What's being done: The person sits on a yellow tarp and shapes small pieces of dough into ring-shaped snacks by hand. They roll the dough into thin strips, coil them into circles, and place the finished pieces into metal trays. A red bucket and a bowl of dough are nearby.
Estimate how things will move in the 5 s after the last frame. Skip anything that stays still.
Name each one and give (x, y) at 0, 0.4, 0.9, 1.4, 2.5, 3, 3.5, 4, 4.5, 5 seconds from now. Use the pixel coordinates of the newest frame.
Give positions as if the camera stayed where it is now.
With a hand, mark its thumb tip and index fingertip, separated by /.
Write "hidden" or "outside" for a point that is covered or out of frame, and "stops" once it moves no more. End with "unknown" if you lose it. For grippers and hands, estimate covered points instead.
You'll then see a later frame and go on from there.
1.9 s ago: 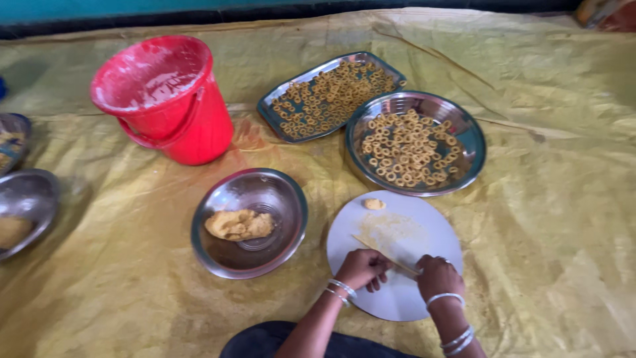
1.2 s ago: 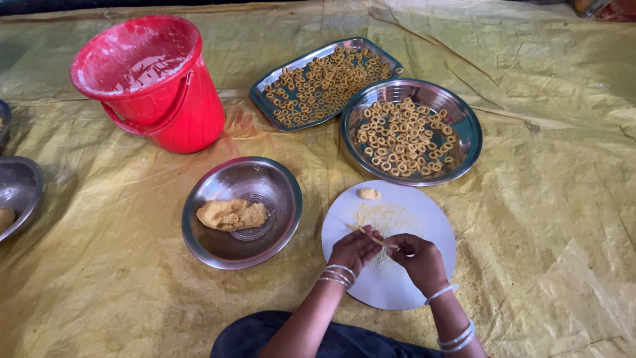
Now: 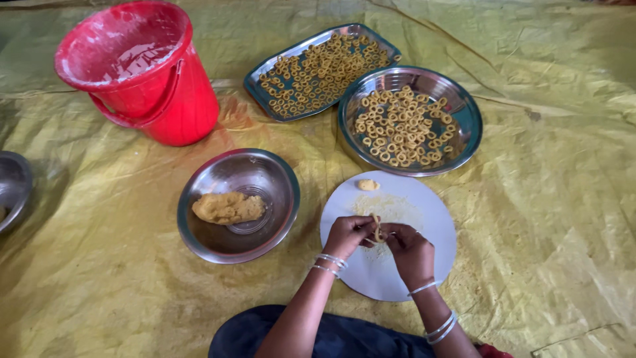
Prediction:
thin dough strip: (377, 228) (378, 231) (368, 223) (388, 238) (377, 238) (377, 238) (377, 238) (366, 230) (361, 219) (370, 225)
small dough ring: hidden hidden (380, 250) (375, 237) (391, 232) (406, 223) hidden hidden hidden hidden
left hand: (374, 225)/(377, 222) (377, 232)/(379, 229) (377, 242)/(377, 239) (372, 235)/(378, 223) (345, 204)/(351, 201) (348, 204)/(354, 202) (354, 211)/(361, 209) (373, 233)/(377, 240) (358, 217)/(359, 211) (366, 220)/(370, 217)
right hand: (386, 236)/(386, 228) (384, 234)/(392, 218) (385, 243)/(374, 238) (407, 228)/(397, 214) (409, 200)/(409, 193) (400, 235)/(406, 224) (417, 244)/(419, 235) (385, 247)/(389, 244) (383, 246)/(379, 239) (389, 229)/(387, 224)

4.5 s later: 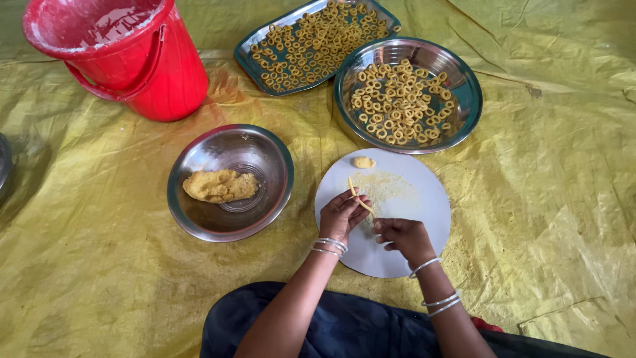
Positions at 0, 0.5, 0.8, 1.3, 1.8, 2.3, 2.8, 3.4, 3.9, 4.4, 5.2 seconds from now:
thin dough strip: (360, 200) (368, 206) (368, 207) (373, 212) (370, 215) (364, 219) (379, 216) (395, 214) (403, 209) (390, 221) hidden
small dough lump: (364, 162) (364, 162) (364, 162) (364, 162) (364, 162) (364, 162) (364, 162) (364, 162) (364, 162) (366, 155) (363, 220)
small dough ring: hidden hidden hidden (375, 227) (369, 227) (373, 236) (369, 223) (368, 214) hidden hidden hidden
left hand: (357, 198)/(358, 192) (364, 202)/(368, 198) (365, 204)/(369, 201) (370, 219)/(372, 216) (366, 218)/(362, 196) (368, 227)/(365, 204) (363, 212)/(367, 204) (369, 208)/(369, 205) (374, 141)/(372, 144) (368, 166)/(358, 157) (354, 213)/(360, 215)
right hand: (380, 227)/(377, 221) (387, 211)/(385, 206) (380, 220)/(383, 206) (379, 220)/(382, 200) (375, 224)/(377, 205) (379, 228)/(368, 218) (395, 210)/(390, 204) (396, 219)/(396, 208) (404, 210)/(405, 204) (402, 204)/(403, 197) (377, 228)/(372, 208)

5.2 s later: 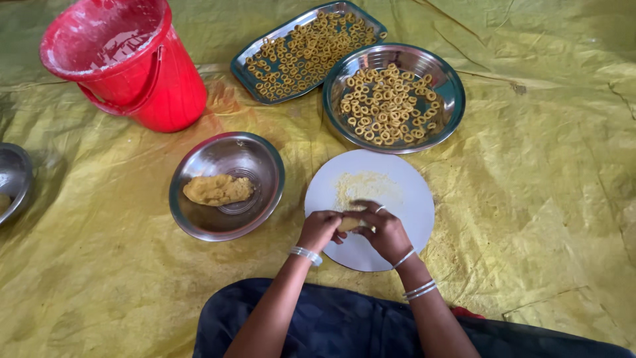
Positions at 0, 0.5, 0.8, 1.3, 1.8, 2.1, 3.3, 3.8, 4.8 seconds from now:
small dough lump: (348, 224) (346, 228) (324, 195) (328, 198) (330, 189) (329, 189) (327, 191) (313, 186) (349, 164)
rolled dough strip: hidden hidden (360, 226) hidden hidden hidden hidden hidden (379, 190)
left hand: (340, 218)/(346, 220) (346, 222)/(347, 228) (326, 200)/(324, 189) (319, 203)/(320, 190) (315, 206)/(318, 176) (315, 208)/(319, 172) (321, 198)/(323, 178) (293, 193)/(294, 193) (309, 206)/(304, 213)
right hand: (356, 231)/(349, 212) (352, 227)/(347, 218) (375, 223)/(376, 210) (353, 181)/(380, 151) (364, 184)/(399, 161) (335, 241)/(355, 206) (369, 219)/(383, 187) (312, 201)/(314, 176) (374, 169)/(412, 146)

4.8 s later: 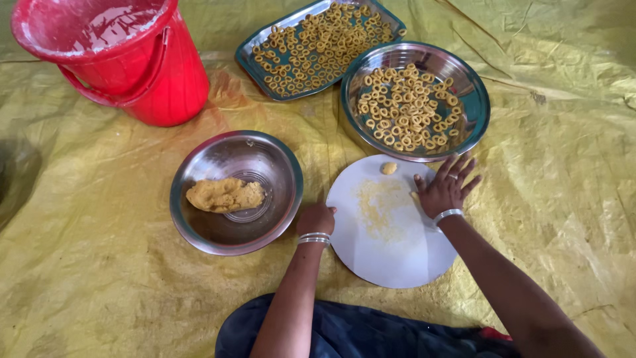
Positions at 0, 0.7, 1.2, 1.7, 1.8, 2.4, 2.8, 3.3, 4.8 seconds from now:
rolled dough strip: (414, 197) (410, 194) (407, 192) (410, 193) (408, 195) (410, 189) (385, 231) (410, 224) (410, 205)
right hand: (409, 175)/(451, 152) (376, 224)/(407, 192) (403, 185)/(439, 157) (408, 186)/(442, 165) (404, 188)/(437, 161) (410, 183)/(444, 159) (396, 237)/(403, 209) (432, 230)/(431, 216) (355, 222)/(381, 188)

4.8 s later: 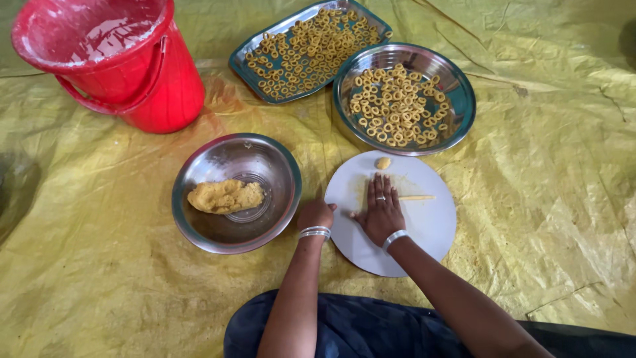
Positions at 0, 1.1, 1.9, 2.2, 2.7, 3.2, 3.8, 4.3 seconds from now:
rolled dough strip: (402, 198) (403, 204) (401, 218) (395, 201) (397, 205) (400, 211) (398, 234) (392, 211)
left hand: (335, 205)/(325, 210) (345, 225)/(341, 195) (347, 228)/(342, 198) (344, 229)/(340, 198) (351, 235)/(343, 194) (342, 224)/(341, 193) (359, 214)/(342, 187) (346, 186)/(337, 177)
right hand: (351, 217)/(375, 183) (359, 221)/(377, 186) (385, 244)/(403, 207) (385, 204)/(404, 172) (384, 217)/(400, 181) (401, 200)/(425, 167) (397, 244)/(412, 204) (386, 205)/(406, 166)

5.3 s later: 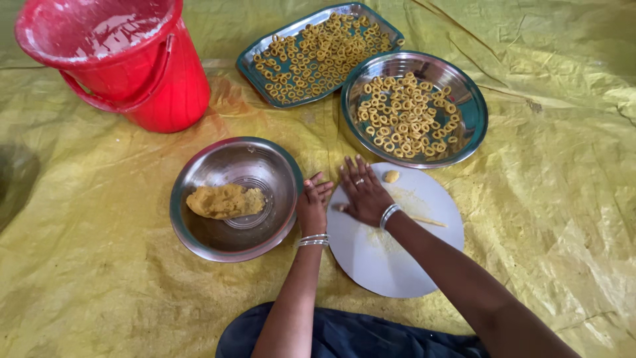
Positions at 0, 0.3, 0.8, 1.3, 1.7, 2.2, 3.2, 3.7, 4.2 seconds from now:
rolled dough strip: (405, 216) (397, 248) (404, 221) (406, 217) (392, 215) (390, 222) (401, 220) stops
left hand: (306, 178)/(320, 172) (301, 179)/(316, 174) (306, 178)/(321, 173) (310, 176)/(324, 171) (313, 176)/(327, 171) (314, 178)/(329, 174) (348, 202)/(345, 195) (357, 202)/(358, 197) (429, 274)/(430, 262)
right hand: (335, 205)/(342, 165) (332, 272)/(330, 224) (368, 228)/(381, 183) (370, 240)/(389, 205) (381, 227)/(401, 194) (394, 243)/(424, 214) (418, 226)/(423, 212) (452, 209)/(402, 201) (474, 216)/(421, 193)

